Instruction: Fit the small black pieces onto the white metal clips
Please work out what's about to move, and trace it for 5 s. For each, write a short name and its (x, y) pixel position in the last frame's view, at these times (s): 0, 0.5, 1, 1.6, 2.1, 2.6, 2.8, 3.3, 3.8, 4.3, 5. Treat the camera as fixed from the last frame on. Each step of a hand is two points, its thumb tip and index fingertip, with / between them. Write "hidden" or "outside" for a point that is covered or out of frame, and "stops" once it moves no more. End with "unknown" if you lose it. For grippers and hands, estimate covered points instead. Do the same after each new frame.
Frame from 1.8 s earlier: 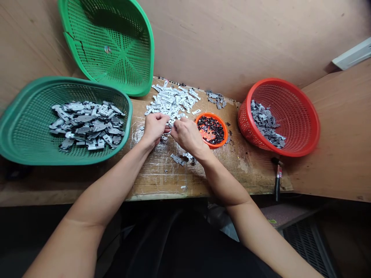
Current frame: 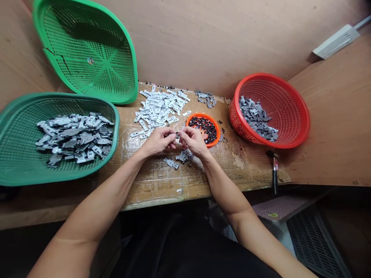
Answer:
grey metal clip: (177, 135) (177, 132) (177, 135) (178, 140) (173, 127) hidden hidden hidden hidden hidden hidden
grey metal clip: (171, 164) (171, 164) (171, 164) (171, 164) (171, 164) (171, 164) (171, 164) (173, 164) (167, 146) (168, 139) (170, 136)
pile of white metal clips: (159, 108) (159, 108) (159, 108) (159, 108) (159, 108) (162, 105) (164, 104) (171, 107) stops
left hand: (179, 137)/(177, 141) (180, 134)/(176, 136) (181, 136)/(178, 142) (182, 142)/(178, 146) (167, 124)/(168, 126) (131, 110)/(136, 108) (135, 109)/(140, 113) (174, 160)/(175, 157) (171, 146)/(169, 148) (167, 139)/(169, 136) (169, 130)/(167, 131)
right hand: (177, 132)/(181, 138) (174, 134)/(177, 141) (178, 131)/(178, 141) (177, 133)/(183, 144) (172, 121)/(182, 136) (142, 130)/(138, 121) (146, 131)/(140, 124) (198, 132)/(196, 135) (197, 133)/(196, 135) (186, 137)/(185, 137) (172, 139)/(175, 141)

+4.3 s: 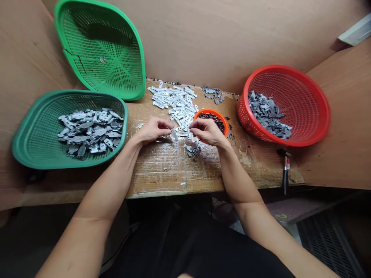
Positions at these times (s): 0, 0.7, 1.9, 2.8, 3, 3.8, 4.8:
grey metal clip: (173, 134) (175, 131) (159, 112) (169, 120) (169, 120) (175, 131) (172, 127)
left hand: (172, 133)/(174, 131) (174, 124)/(172, 125) (154, 107)/(150, 111) (166, 115)/(162, 117) (167, 117)/(162, 118) (175, 125)/(170, 127) (169, 120)/(166, 122)
right hand: (190, 131)/(190, 132) (177, 133)/(180, 135) (170, 137)/(170, 140) (206, 119)/(203, 120) (201, 123)/(198, 126) (182, 133)/(181, 138) (183, 157)/(186, 158)

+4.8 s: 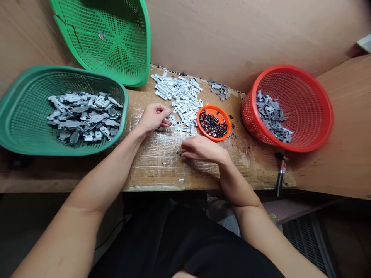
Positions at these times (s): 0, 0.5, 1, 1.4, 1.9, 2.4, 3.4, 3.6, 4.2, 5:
grey metal clip: (173, 120) (179, 128) (178, 128) (178, 126) (178, 126) (177, 128) (175, 128) (175, 128) (171, 123) (169, 119)
left hand: (171, 112)/(168, 114) (180, 120)/(174, 121) (178, 120)/(175, 122) (177, 118)/(174, 120) (177, 119)/(174, 121) (177, 124)/(174, 124) (176, 122)/(174, 121) (175, 122)/(173, 121) (171, 117)/(169, 116) (169, 114)/(166, 113)
right hand: (182, 152)/(186, 154) (186, 134)/(190, 137) (179, 125)/(184, 125) (181, 125)/(182, 125) (178, 122)/(179, 124) (179, 125)/(180, 126) (179, 125)/(178, 125) (177, 124)/(178, 124) (175, 125)/(180, 121) (193, 134)/(193, 135)

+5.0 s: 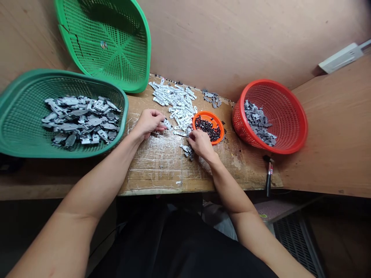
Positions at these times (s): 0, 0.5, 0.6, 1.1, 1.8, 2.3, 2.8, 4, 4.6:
grey metal clip: (167, 124) (166, 124) (166, 124) (166, 124) (167, 126) (167, 127) (169, 129) (171, 123) (175, 134)
white metal clip: (189, 132) (186, 126) (181, 127) (175, 127) (168, 125) (169, 127) (170, 128) (173, 123) (175, 133)
left hand: (167, 119)/(164, 118) (164, 119)/(163, 119) (164, 118)/(163, 119) (166, 119)/(163, 119) (166, 120)/(164, 120) (167, 121)/(165, 120) (169, 123)/(165, 120) (177, 127)/(174, 126) (181, 134)/(174, 139)
right hand: (189, 138)/(189, 140) (190, 131)/(186, 130) (185, 132)/(182, 131) (180, 131)/(178, 130) (170, 127)/(177, 125) (171, 128)/(178, 126) (171, 128)/(178, 126) (170, 128)/(175, 135) (177, 134)/(172, 132)

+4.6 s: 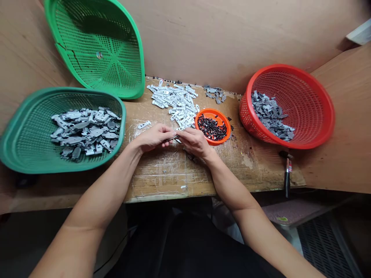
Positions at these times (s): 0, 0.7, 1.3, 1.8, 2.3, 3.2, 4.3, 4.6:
small bunch of grey clips: (190, 154) (190, 154) (190, 154) (190, 154) (190, 154) (174, 141) (172, 143) (172, 143)
left hand: (182, 137)/(175, 142) (182, 138)/(178, 142) (182, 137)/(176, 142) (183, 136)/(182, 140) (147, 109)/(146, 108) (178, 137)/(179, 138) (183, 137)/(181, 132) (180, 130)/(176, 120)
right hand: (179, 137)/(173, 135) (181, 137)/(183, 138) (180, 136)/(185, 139) (180, 132)/(188, 141) (205, 126)/(202, 127) (209, 123)/(207, 125) (189, 130)/(185, 131) (183, 134)/(182, 136)

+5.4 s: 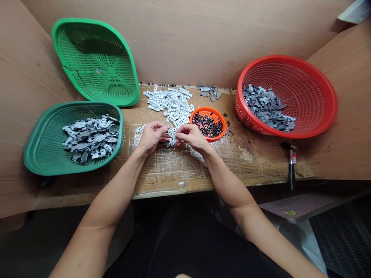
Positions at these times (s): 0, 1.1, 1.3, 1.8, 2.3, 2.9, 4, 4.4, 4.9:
grey metal clip: (172, 134) (172, 135) (172, 135) (170, 136) (171, 138) (171, 138) (163, 130) stops
left hand: (172, 128)/(166, 130) (172, 128)/(165, 131) (171, 129)/(166, 131) (173, 131)/(167, 132) (171, 131)/(166, 133) (170, 131)/(166, 132) (160, 125)/(156, 125) (161, 125)/(156, 125) (163, 126)/(157, 126)
right hand: (172, 137)/(176, 136) (191, 133)/(191, 135) (184, 133)/(184, 136) (174, 131)/(175, 135) (174, 134)/(175, 134) (171, 131)/(173, 133) (168, 129)/(169, 132) (165, 130)/(166, 133) (164, 130)/(165, 134)

